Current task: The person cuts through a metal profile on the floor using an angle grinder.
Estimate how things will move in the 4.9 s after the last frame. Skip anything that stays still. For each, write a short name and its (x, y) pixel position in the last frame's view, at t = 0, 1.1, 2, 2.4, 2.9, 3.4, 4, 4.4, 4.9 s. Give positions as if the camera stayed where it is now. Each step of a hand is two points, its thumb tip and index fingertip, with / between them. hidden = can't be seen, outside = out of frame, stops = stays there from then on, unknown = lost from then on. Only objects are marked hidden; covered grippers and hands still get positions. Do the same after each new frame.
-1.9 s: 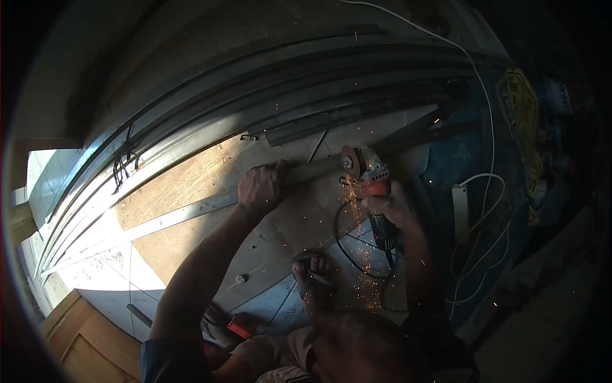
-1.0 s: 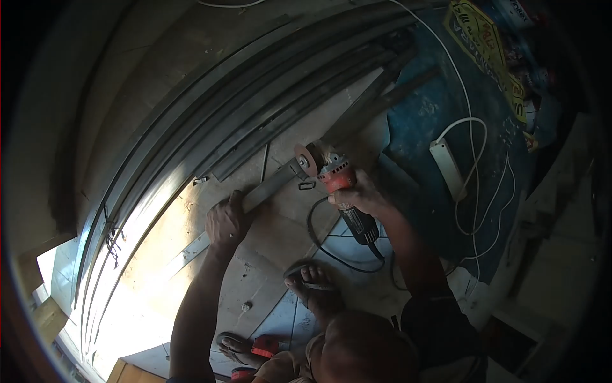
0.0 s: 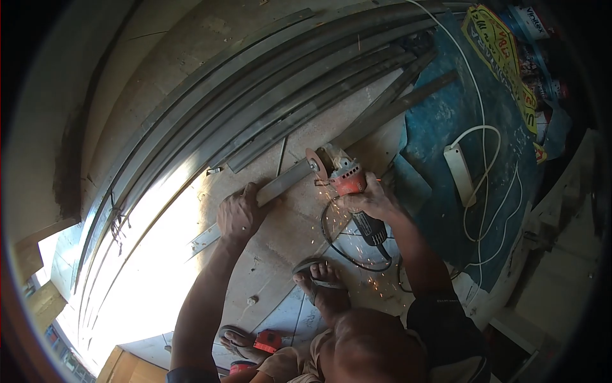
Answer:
long grey metal profile: (279, 186) (277, 186) (275, 188) (276, 188) (276, 187) (278, 186) (279, 187) (281, 184) (278, 173)
right hand: (340, 201)/(350, 179) (340, 199)/(347, 174) (339, 199)/(340, 178) (337, 194)/(338, 178) (339, 192)/(341, 177) (347, 199)/(348, 183) (338, 195)/(337, 178) (340, 199)/(341, 168) (347, 213)/(344, 187)

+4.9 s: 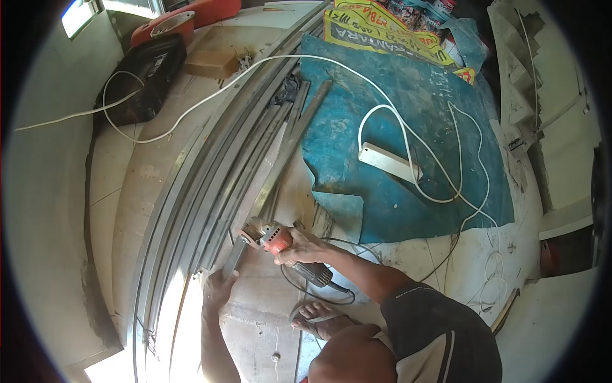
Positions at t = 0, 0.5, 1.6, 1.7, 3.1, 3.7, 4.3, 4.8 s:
red and black angle grinder: (281, 243) (282, 246) (273, 259) stops
left hand: (240, 274)/(228, 268) (233, 272)/(229, 265) (220, 260)/(227, 268) (220, 260)/(227, 267) (222, 261)/(226, 261) (221, 260)/(228, 260) (222, 261)/(225, 257) (222, 263)/(223, 254)
right hand: (277, 262)/(272, 244) (276, 267)/(271, 253) (267, 272)/(269, 263) (267, 272)/(269, 263) (269, 272)/(268, 260) stops

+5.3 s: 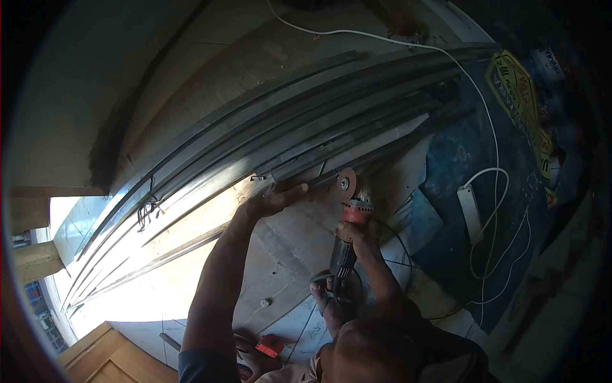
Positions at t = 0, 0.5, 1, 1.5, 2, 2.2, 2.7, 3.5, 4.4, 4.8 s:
left hand: (307, 186)/(306, 177) (309, 185)/(305, 179) (309, 186)/(303, 179) (307, 186)/(294, 203) (310, 186)/(295, 202) (309, 184)/(294, 202) (306, 194)/(284, 203) (303, 203)/(292, 207) (307, 206)/(306, 187) (307, 207)/(306, 189)

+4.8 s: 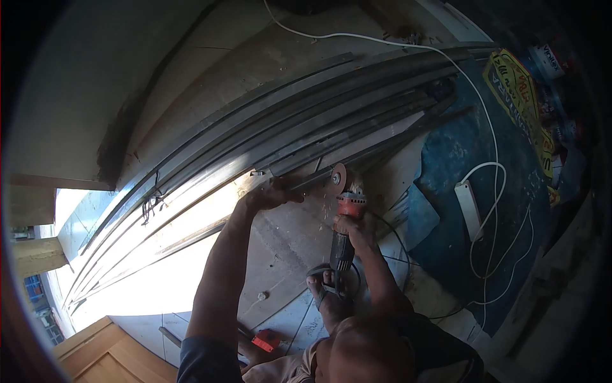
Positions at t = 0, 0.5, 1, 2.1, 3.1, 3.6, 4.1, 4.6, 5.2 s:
red and black angle grinder: (349, 211) (350, 210) (363, 212) (374, 177) stops
long grey metal profile: (305, 184) (305, 183) (308, 193) (300, 197) stops
left hand: (303, 200)/(303, 183) (302, 200)/(304, 181) (303, 208)/(300, 188) (287, 207)/(287, 199) stops
right hand: (337, 217)/(342, 207) (338, 217)/(343, 208) (353, 221)/(358, 210) (376, 193)/(372, 179) (372, 193)/(373, 169) (372, 195)/(372, 172) (373, 195)/(374, 171) (371, 194)/(371, 173) (373, 196)/(371, 179)

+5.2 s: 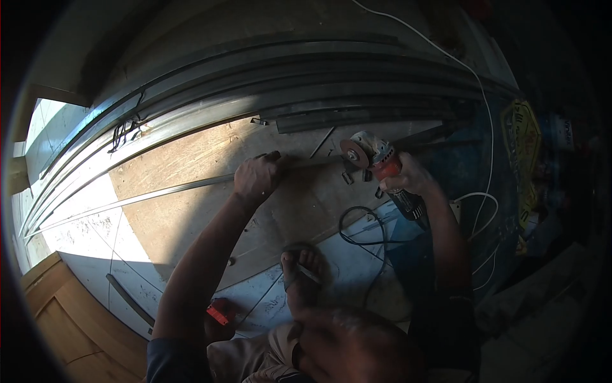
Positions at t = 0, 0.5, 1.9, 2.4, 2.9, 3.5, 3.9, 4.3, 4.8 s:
red and black angle grinder: (388, 169) (391, 173) (368, 202) (367, 201) (367, 198) stops
left hand: (282, 170)/(283, 159) (286, 175)/(284, 162) (291, 181)/(281, 162) (288, 180)/(278, 162) (292, 179)/(279, 163) (294, 181)/(282, 162) (294, 182)/(280, 160) (292, 182)/(279, 161) (287, 174)/(279, 162)
right hand: (384, 187)/(382, 168) (386, 187)/(383, 171) (359, 212)/(362, 200) (356, 213)/(358, 197) (357, 209)/(359, 197) (354, 209)/(359, 196) stops

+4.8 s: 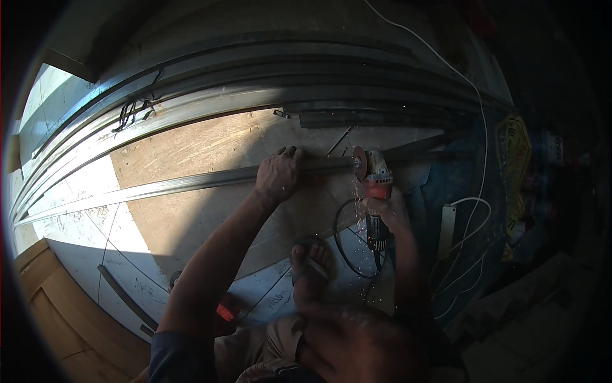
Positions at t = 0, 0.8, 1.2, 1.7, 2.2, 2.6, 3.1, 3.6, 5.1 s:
red and black angle grinder: (379, 191) (390, 204) (397, 212) (396, 214) (394, 215) (378, 210) (368, 207) (368, 200) (369, 206)
long grey metal profile: (323, 165) (325, 166) (312, 165) (299, 160) (294, 163) (300, 168) (304, 171) (304, 173) (304, 180)
left hand: (306, 167)/(297, 155) (310, 177)/(297, 159) (299, 181)/(278, 165) (277, 166)/(266, 160) (282, 186)/(263, 173) (281, 178)/(267, 172) (287, 181)/(272, 175) (285, 184)/(272, 176) (286, 190)/(274, 182)
right hand: (368, 201)/(371, 190) (379, 211)/(384, 197) (381, 219)/(396, 198) (381, 218)/(400, 199) (380, 221)/(398, 202) (368, 216)/(398, 192) (359, 216)/(384, 190) stops

